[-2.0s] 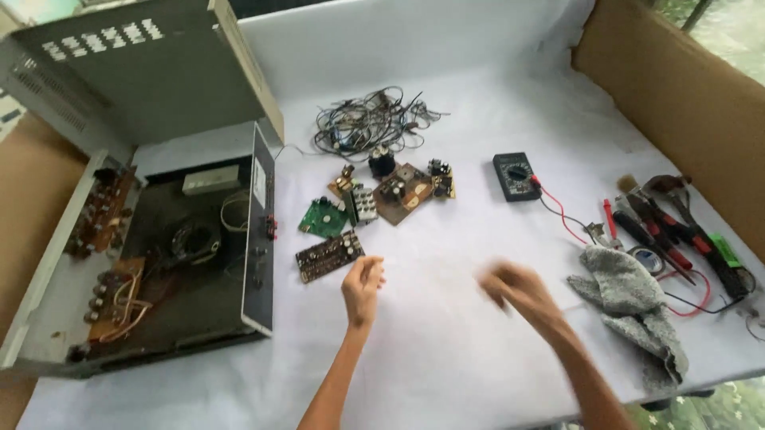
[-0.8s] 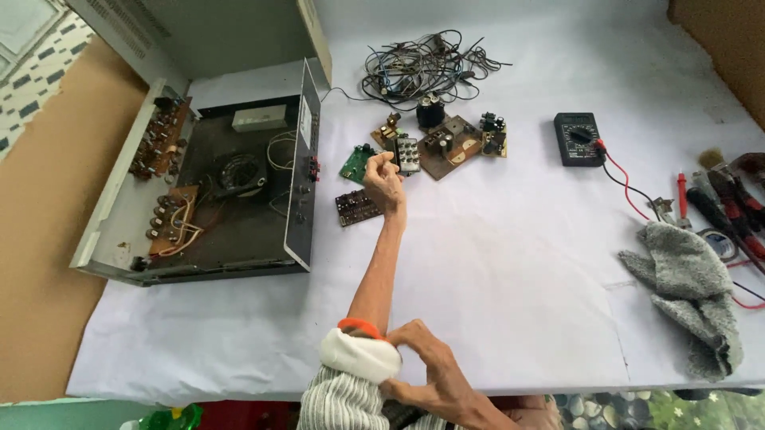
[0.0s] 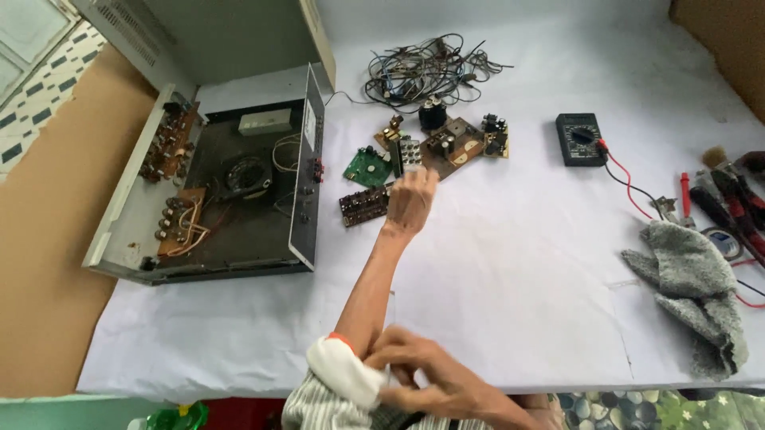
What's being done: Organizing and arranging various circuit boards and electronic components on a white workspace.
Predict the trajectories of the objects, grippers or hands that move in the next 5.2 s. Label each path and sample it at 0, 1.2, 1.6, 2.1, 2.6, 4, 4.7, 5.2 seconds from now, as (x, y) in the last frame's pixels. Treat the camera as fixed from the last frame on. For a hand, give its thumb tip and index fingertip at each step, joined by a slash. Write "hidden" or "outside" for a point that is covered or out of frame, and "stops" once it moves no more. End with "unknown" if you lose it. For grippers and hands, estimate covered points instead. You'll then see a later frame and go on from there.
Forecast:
dark brown rectangular circuit board: (363, 205) (379, 201) (376, 201) (378, 203) (385, 206) (387, 210) (390, 209) (396, 186)
large brown circuit board: (452, 147) (452, 147) (452, 147) (452, 147) (446, 143) (440, 185) (479, 176) (479, 176)
dark green connector module: (406, 156) (406, 156) (408, 152) (500, 218) stops
left hand: (424, 173)/(429, 175) (370, 216)/(357, 202) (377, 218)/(355, 195) (378, 227)/(368, 203) (376, 226)/(370, 205) (378, 227)/(371, 209) (381, 237)/(373, 203) (370, 225)/(360, 203)
right hand: (377, 397)/(376, 383) (438, 150)/(440, 132) (411, 181)/(406, 138) (408, 211)/(397, 182) (440, 157)/(441, 145) (436, 197)/(447, 180) (430, 195)/(426, 186) (424, 185)/(412, 171)

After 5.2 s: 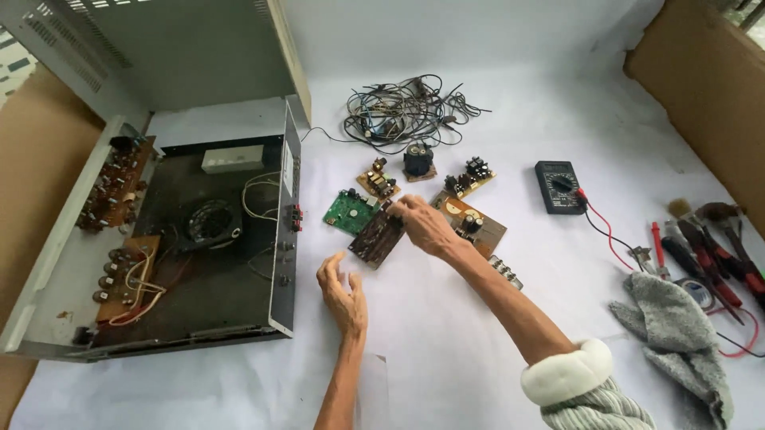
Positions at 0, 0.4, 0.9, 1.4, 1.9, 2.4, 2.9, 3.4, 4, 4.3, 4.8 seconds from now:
dark brown rectangular circuit board: (379, 235) (384, 229) (384, 229) (384, 229) (384, 229) (384, 229) (384, 229) (384, 229) (384, 229) (375, 230) (448, 231)
large brown circuit board: (471, 226) (471, 226) (458, 227) (432, 230) (422, 241) (422, 241) (422, 241) (420, 238) (422, 321) (421, 328) (421, 328)
dark green connector module: (504, 275) (504, 275) (504, 275) (504, 275) (504, 275) (494, 259) (490, 212) (493, 218) stops
left hand: (351, 278)/(340, 255) (359, 278)/(352, 259) (373, 276)/(373, 260) (379, 278)/(380, 264) (371, 278)/(372, 264) (371, 277)/(374, 265) (370, 276)/(375, 262) (370, 274)/(372, 262) (348, 268)/(349, 260) stops
right hand: (406, 232)/(393, 217) (474, 260)/(470, 235) (475, 240)/(482, 213) (437, 235)/(436, 220) (468, 270)/(467, 239) (485, 283)/(488, 239) (482, 229)/(489, 193) (419, 253)/(424, 227) (432, 330)/(429, 305) (370, 260)/(365, 215) (396, 248)/(395, 218)

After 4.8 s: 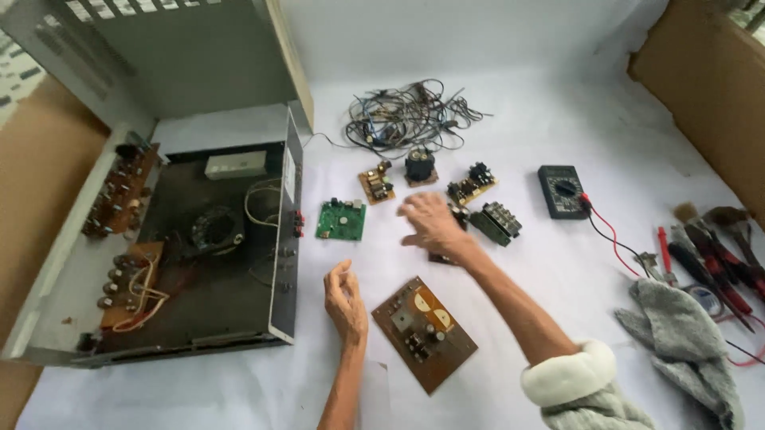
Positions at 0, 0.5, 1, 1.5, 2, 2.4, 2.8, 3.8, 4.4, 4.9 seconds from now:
green circuit board: (341, 220) (339, 232) (410, 241) stops
grey cloth: (681, 337) (681, 337) (681, 337) (681, 337) (681, 337) (676, 332) (684, 346) (331, 231) (329, 285) (308, 380)
left hand: (349, 278)/(350, 267) (346, 279)/(343, 267) (341, 283)/(332, 269) (340, 283)/(338, 267) (349, 281)/(351, 266) (348, 280)/(350, 264) (362, 282)/(365, 271) (352, 285)/(366, 298) (469, 402)/(464, 393) outside
right hand: (400, 254)/(399, 224) (364, 223)/(359, 220) (431, 238)/(419, 231) (440, 379)/(415, 343) (530, 351)/(523, 321) (688, 371)/(688, 351) (697, 361)/(699, 333) (319, 231)/(308, 213) (325, 299)/(309, 283) (337, 425)/(317, 411)

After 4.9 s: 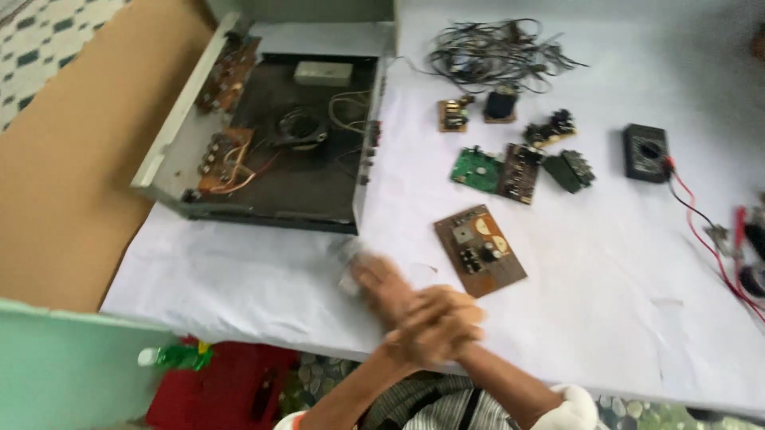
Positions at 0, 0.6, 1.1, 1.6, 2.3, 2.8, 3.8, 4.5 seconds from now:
dark green connector module: (568, 171) (568, 171) (568, 171) (568, 171) (568, 171) (568, 171) (583, 156) (584, 162)
grey cloth: (356, 269) (409, 338) outside (713, 347) stops
black multimeter: (647, 153) (647, 153) (647, 153) (647, 153) (647, 147) (692, 164) stops
left hand: (484, 338)/(482, 328) (442, 222)/(445, 227) (434, 178)/(437, 179) (436, 183)/(440, 185) (436, 177)/(439, 180) stops
right hand: (378, 306)/(364, 290) (457, 352)/(437, 336) outside (651, 285)/(651, 259) (626, 160)/(669, 140) (642, 167)/(673, 137) (582, 168)/(604, 135) (529, 161)/(542, 135)

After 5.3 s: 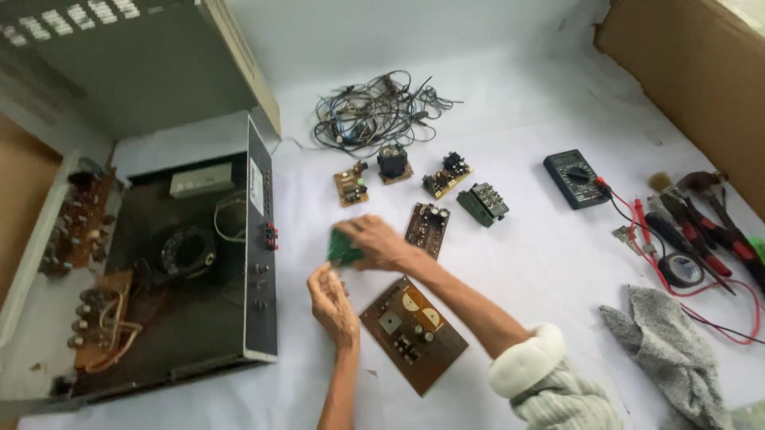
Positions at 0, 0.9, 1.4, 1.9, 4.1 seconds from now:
dark brown rectangular circuit board: (427, 229) (386, 236) stops
small board with black transformer: (393, 164) (393, 164) (391, 166) hidden (410, 185)
right hand: (357, 267)/(340, 225) (388, 234)/(389, 198) (387, 170)/(384, 141) (357, 189)/(359, 165) (709, 232)/(719, 225)

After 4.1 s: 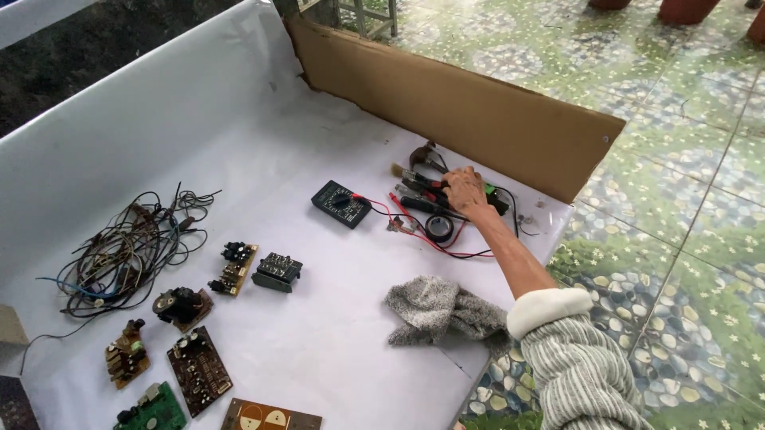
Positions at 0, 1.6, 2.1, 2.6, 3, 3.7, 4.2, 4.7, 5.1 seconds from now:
grey cloth: (442, 311) (442, 311) (442, 311) (442, 311) (442, 311) (435, 338) (448, 329) stops
small paintbrush: (414, 179) (389, 241) (392, 267) stops
clear tester screwdriver: hidden hidden hidden (403, 169) (401, 250) (404, 242) stops
right hand: (444, 187)/(447, 178) (421, 236)/(427, 228) (400, 188)/(406, 186) (406, 166)/(409, 160) (420, 253)/(422, 250) (441, 338)/(423, 329) (487, 244)/(483, 235) (445, 227)/(443, 214) (433, 210)/(431, 202)

